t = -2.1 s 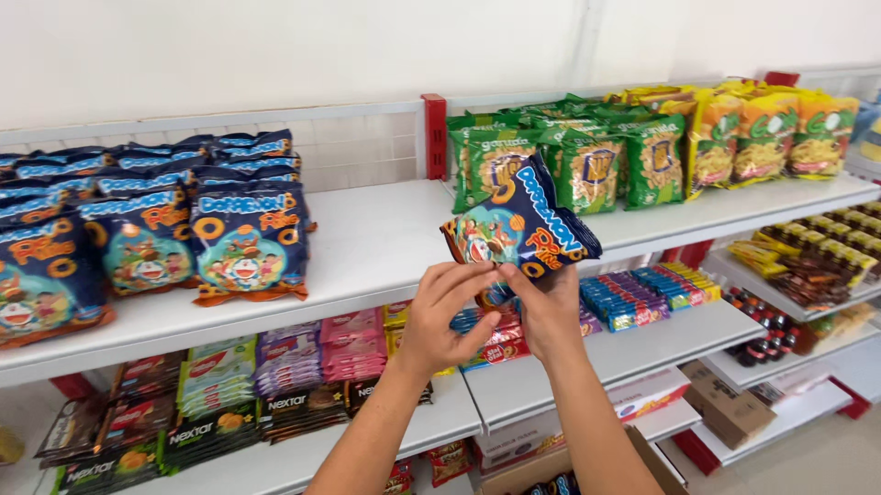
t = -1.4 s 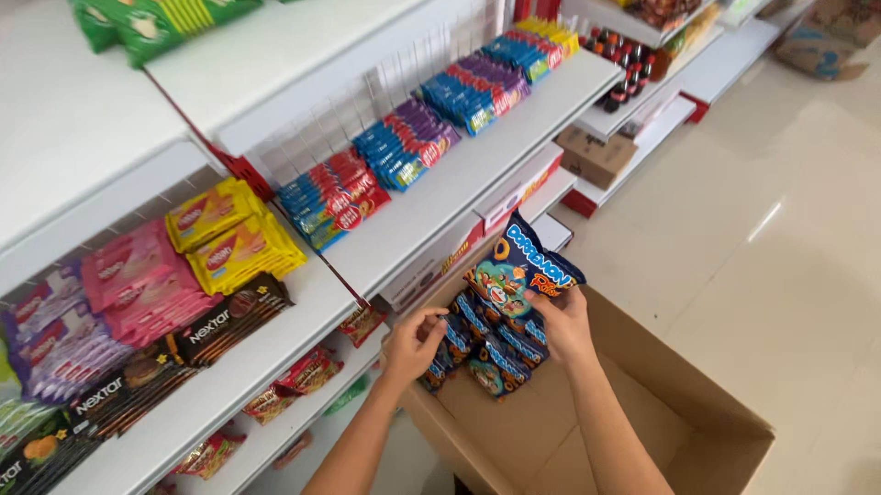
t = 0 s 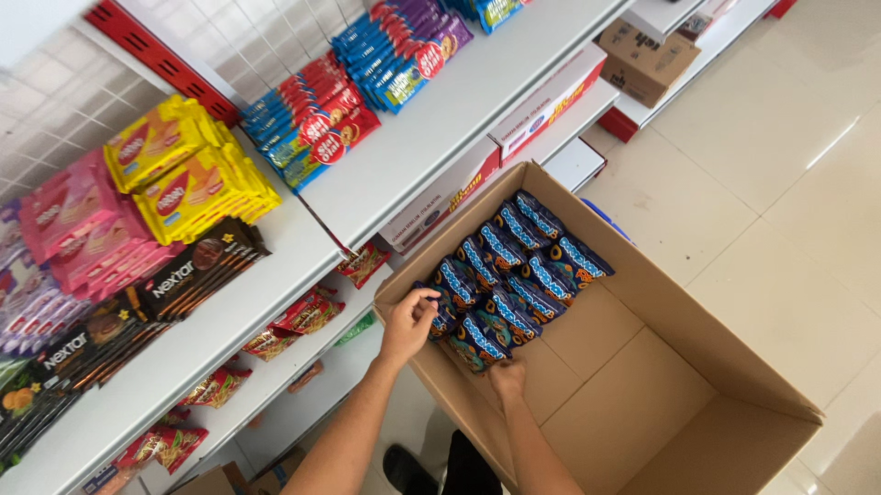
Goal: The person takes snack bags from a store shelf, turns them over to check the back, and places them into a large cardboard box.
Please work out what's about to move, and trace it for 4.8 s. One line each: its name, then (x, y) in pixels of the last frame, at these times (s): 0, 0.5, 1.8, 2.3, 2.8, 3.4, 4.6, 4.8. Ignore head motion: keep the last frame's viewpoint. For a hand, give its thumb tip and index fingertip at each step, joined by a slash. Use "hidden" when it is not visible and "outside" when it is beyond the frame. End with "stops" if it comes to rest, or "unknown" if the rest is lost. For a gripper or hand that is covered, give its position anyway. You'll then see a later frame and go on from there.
dark blue Doraemon snack bag: (480, 342) (478, 363) stops
left hand: (433, 306)/(439, 297) (386, 362)/(394, 347) unknown
right hand: (498, 362)/(498, 365) (475, 339)/(474, 347) outside unknown

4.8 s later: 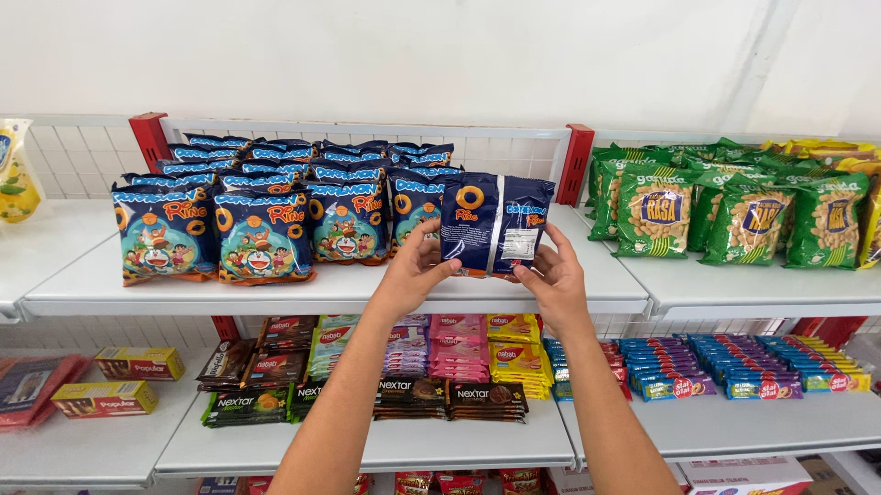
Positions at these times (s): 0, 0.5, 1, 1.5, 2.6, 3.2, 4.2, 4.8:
dark blue Doraemon snack bag: (494, 226) (491, 227) (658, 333) (830, 479) outside outside outside hidden
left hand: (461, 265)/(447, 221) (476, 275)/(455, 241) (601, 350)/(587, 304) (752, 472)/(739, 424) outside outside outside (381, 241)/(382, 230)
right hand: (512, 272)/(542, 223) (517, 271)/(537, 249) (650, 361)/(689, 336) outside/(865, 490) outside outside (702, 472)/(694, 465) (477, 265)/(486, 234)

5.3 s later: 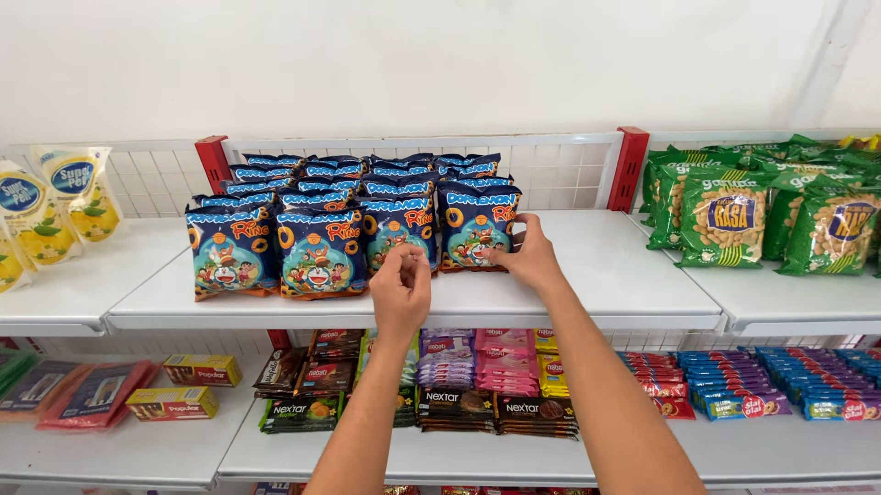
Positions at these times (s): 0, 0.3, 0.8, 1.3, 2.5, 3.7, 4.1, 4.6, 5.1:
dark blue Doraemon snack bag: (476, 227) (503, 226) (518, 247) (519, 248) (529, 234) (637, 282) (803, 401) outside outside
left hand: (420, 260)/(424, 255) (434, 257)/(434, 244) (503, 255)/(492, 216) (491, 260)/(487, 222) (497, 264)/(485, 228) (586, 322)/(595, 285) (748, 419)/(740, 366) outside outside
right hand: (480, 255)/(514, 220) (507, 256)/(541, 218) (550, 263)/(556, 231) (558, 267)/(558, 237) (532, 283)/(556, 226) (626, 320)/(675, 288) (839, 445)/(866, 403) outside outside

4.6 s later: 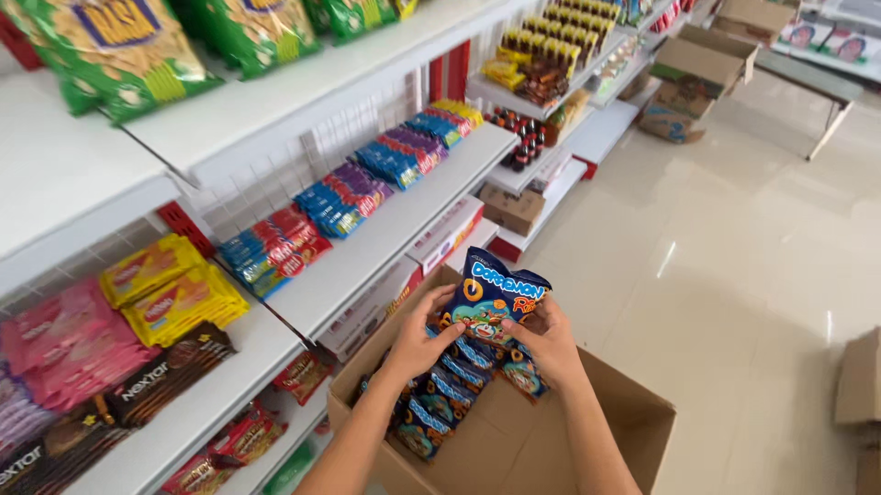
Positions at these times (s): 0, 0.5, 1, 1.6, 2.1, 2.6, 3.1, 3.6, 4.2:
dark blue Doraemon snack bag: (493, 298) (549, 369) (521, 385) (514, 384) (515, 376) (515, 376) hidden hidden hidden
left hand: (468, 326)/(456, 286) (502, 385)/(502, 364) (466, 411)/(470, 401) (464, 411)/(467, 404) (478, 395)/(480, 392) (397, 373)/(403, 368) outside outside outside
right hand: (494, 324)/(511, 291) (547, 387)/(567, 374) (514, 401)/(535, 395) (513, 401)/(536, 397) (511, 413)/(505, 407) (406, 334)/(404, 332) (10, 330)/(4, 320) outside outside

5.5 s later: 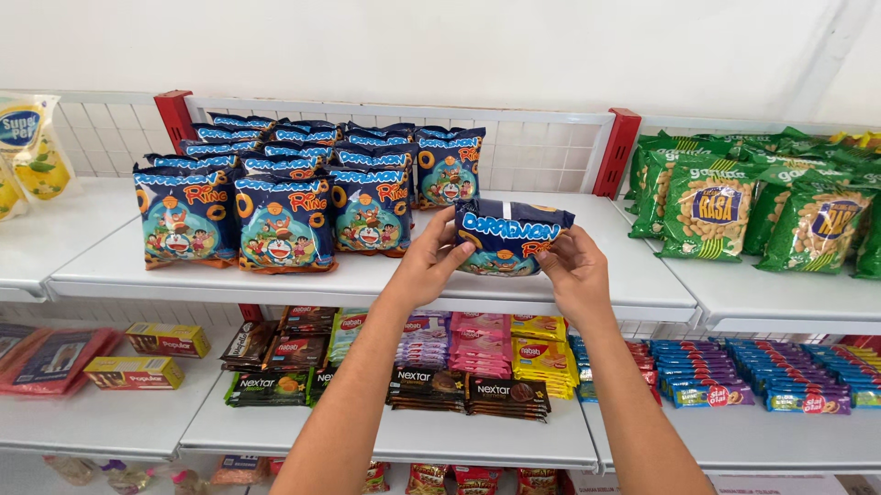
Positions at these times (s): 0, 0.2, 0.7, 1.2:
dark blue Doraemon snack bag: (509, 238) (508, 237) (500, 220) (492, 214)
left hand: (471, 246)/(467, 206) (473, 244)/(467, 205) (452, 226)/(465, 202) (470, 242)/(455, 205)
right hand: (533, 252)/(539, 225) (535, 250)/(542, 223) (483, 268)/(532, 214) (543, 242)/(531, 213)

